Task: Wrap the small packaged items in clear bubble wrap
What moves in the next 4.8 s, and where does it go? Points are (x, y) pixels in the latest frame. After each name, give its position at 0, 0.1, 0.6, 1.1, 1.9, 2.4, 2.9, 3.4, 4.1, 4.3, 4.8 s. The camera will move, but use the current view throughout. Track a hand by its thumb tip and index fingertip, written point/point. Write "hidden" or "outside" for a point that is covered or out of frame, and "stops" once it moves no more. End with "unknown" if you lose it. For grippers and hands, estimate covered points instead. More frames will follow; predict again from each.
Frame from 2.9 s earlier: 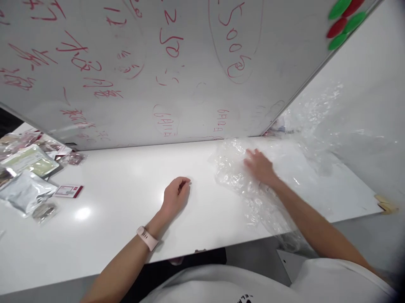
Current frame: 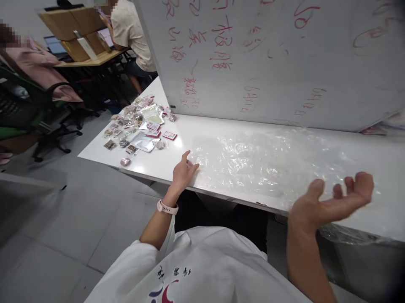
small clear plastic wrap sheet: (221, 164) (230, 158) (230, 158) (230, 158) (230, 158) (230, 158) (230, 158) (230, 158) (230, 162) stops
red and white packet: (169, 135) (169, 135) (169, 135) (168, 134) (229, 160) (228, 166) (233, 166) (232, 166) (237, 169) stops
left hand: (195, 164)/(189, 151) (189, 155)/(184, 145) (152, 137)/(157, 131) (164, 133)/(164, 124) (224, 164)/(224, 159) (218, 170)/(222, 158) (230, 168)/(235, 160) (209, 187)/(213, 184) (211, 188)/(212, 188) (217, 190)/(220, 182) (230, 190)/(235, 194)
right hand: (309, 176)/(351, 166) (277, 170)/(281, 152) (224, 175)/(220, 166) (223, 175)/(220, 166) (243, 161)/(239, 151) (276, 180)/(274, 171) (280, 184)/(276, 174) (289, 188)/(290, 174) (236, 173)/(231, 164) (235, 175)/(231, 165) (235, 178)/(232, 168)

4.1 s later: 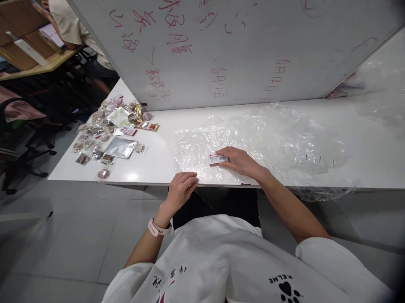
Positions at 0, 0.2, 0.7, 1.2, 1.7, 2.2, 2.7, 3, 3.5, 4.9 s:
small clear plastic wrap sheet: (209, 153) (209, 154) (209, 155) (211, 153) (215, 155) (214, 161) (215, 162) (215, 163) (215, 161) (217, 159)
red and white packet: (219, 158) (218, 159) (219, 160) (220, 165) (220, 167) (221, 172) (222, 173) (223, 175) (222, 172) (221, 164)
left hand: (197, 182)/(198, 182) (203, 183)/(204, 175) (214, 180)/(220, 183) (211, 157)/(213, 161) (210, 160)/(214, 165) (216, 162)/(217, 167) (218, 163)/(220, 164) (224, 182)/(222, 172) (217, 175)/(217, 170) (217, 163)/(209, 167)
right hand: (218, 162)/(213, 154) (218, 164)/(213, 155) (219, 167)/(215, 158) (218, 169)/(212, 161) (255, 167)/(257, 174) (221, 178)/(220, 166) (222, 177)/(220, 167) (222, 180)/(224, 169) (222, 172)/(225, 170) (256, 162)/(268, 168)

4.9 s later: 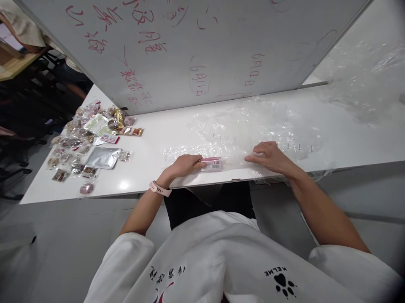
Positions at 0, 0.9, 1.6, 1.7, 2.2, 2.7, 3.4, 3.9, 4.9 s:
small clear plastic wrap sheet: (206, 158) (196, 160) (196, 161) (194, 160) (207, 154) (217, 162) (223, 161) (210, 164) (212, 150)
red and white packet: (211, 163) (207, 161) hidden hidden hidden hidden hidden hidden (212, 150)
left hand: (206, 163)/(199, 168) (168, 163)/(156, 171) (165, 186)/(159, 181) (182, 187)/(183, 182) (205, 167)/(203, 155) (215, 168)/(220, 159) (214, 170)/(221, 168) (211, 174)/(216, 176) (208, 143)/(202, 149)
right hand: (244, 157)/(255, 161) (207, 167)/(200, 161) (207, 168)/(199, 162) (207, 168)/(199, 162) (209, 167)/(201, 166) (218, 168)/(209, 168) (228, 174)/(230, 168) (212, 176)/(208, 160) (215, 145)/(221, 150)

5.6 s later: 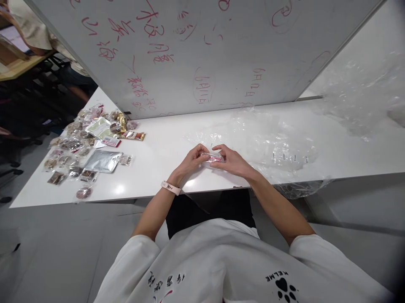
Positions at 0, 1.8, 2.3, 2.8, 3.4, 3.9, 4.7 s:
small clear plastic wrap sheet: (213, 157) (307, 98) stops
red and white packet: (213, 157) (307, 98) stops
large clear plastic bag: (269, 143) (269, 143) (266, 142) (284, 136) (310, 126) (319, 135) (319, 135)
large clear plastic wrap sheet: hidden (225, 146) (225, 146) (222, 155) (244, 155) (217, 158) (227, 161)
left hand: (211, 155)/(208, 155) (206, 144)/(204, 145) (201, 150)/(202, 143) (203, 163)/(201, 156) (190, 162)/(195, 164) (187, 180)/(192, 172) (190, 155)/(193, 155)
right hand: (211, 164)/(213, 151) (311, 98)/(311, 96) (254, 171)/(249, 157) unknown

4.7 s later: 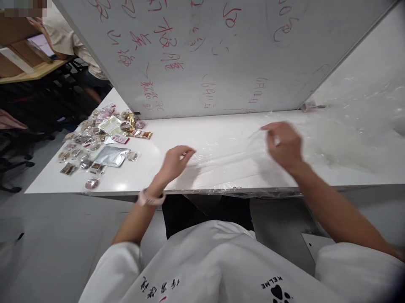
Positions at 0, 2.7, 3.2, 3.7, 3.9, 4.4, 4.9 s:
silver foil pouches: (111, 156) hidden hidden (149, 96) (224, 159) (229, 166) (224, 172)
large clear plastic wrap sheet: (228, 162) (211, 157) (211, 157) (211, 157) (211, 157) (211, 157) (220, 162)
right hand: (271, 136)/(258, 130) (242, 155)/(240, 148) (243, 154)/(239, 147) (243, 154)/(239, 146) (244, 154)/(240, 147) (254, 158)/(250, 149) (259, 189)/(252, 190)

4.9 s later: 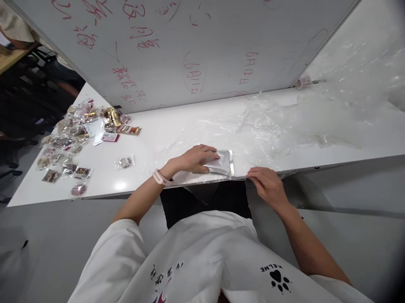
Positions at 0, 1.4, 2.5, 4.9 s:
silver foil pouches: (216, 162) (207, 161) (214, 163) (215, 169)
large clear plastic wrap sheet: (212, 151) (210, 152) (229, 155) (220, 128)
left hand: (212, 171)/(221, 160) (146, 184)/(145, 180) (220, 186)/(228, 160) (207, 180)/(215, 165)
right hand: (253, 176)/(245, 178) (213, 171)/(210, 159) (252, 188)/(248, 188) (249, 75)/(247, 76)

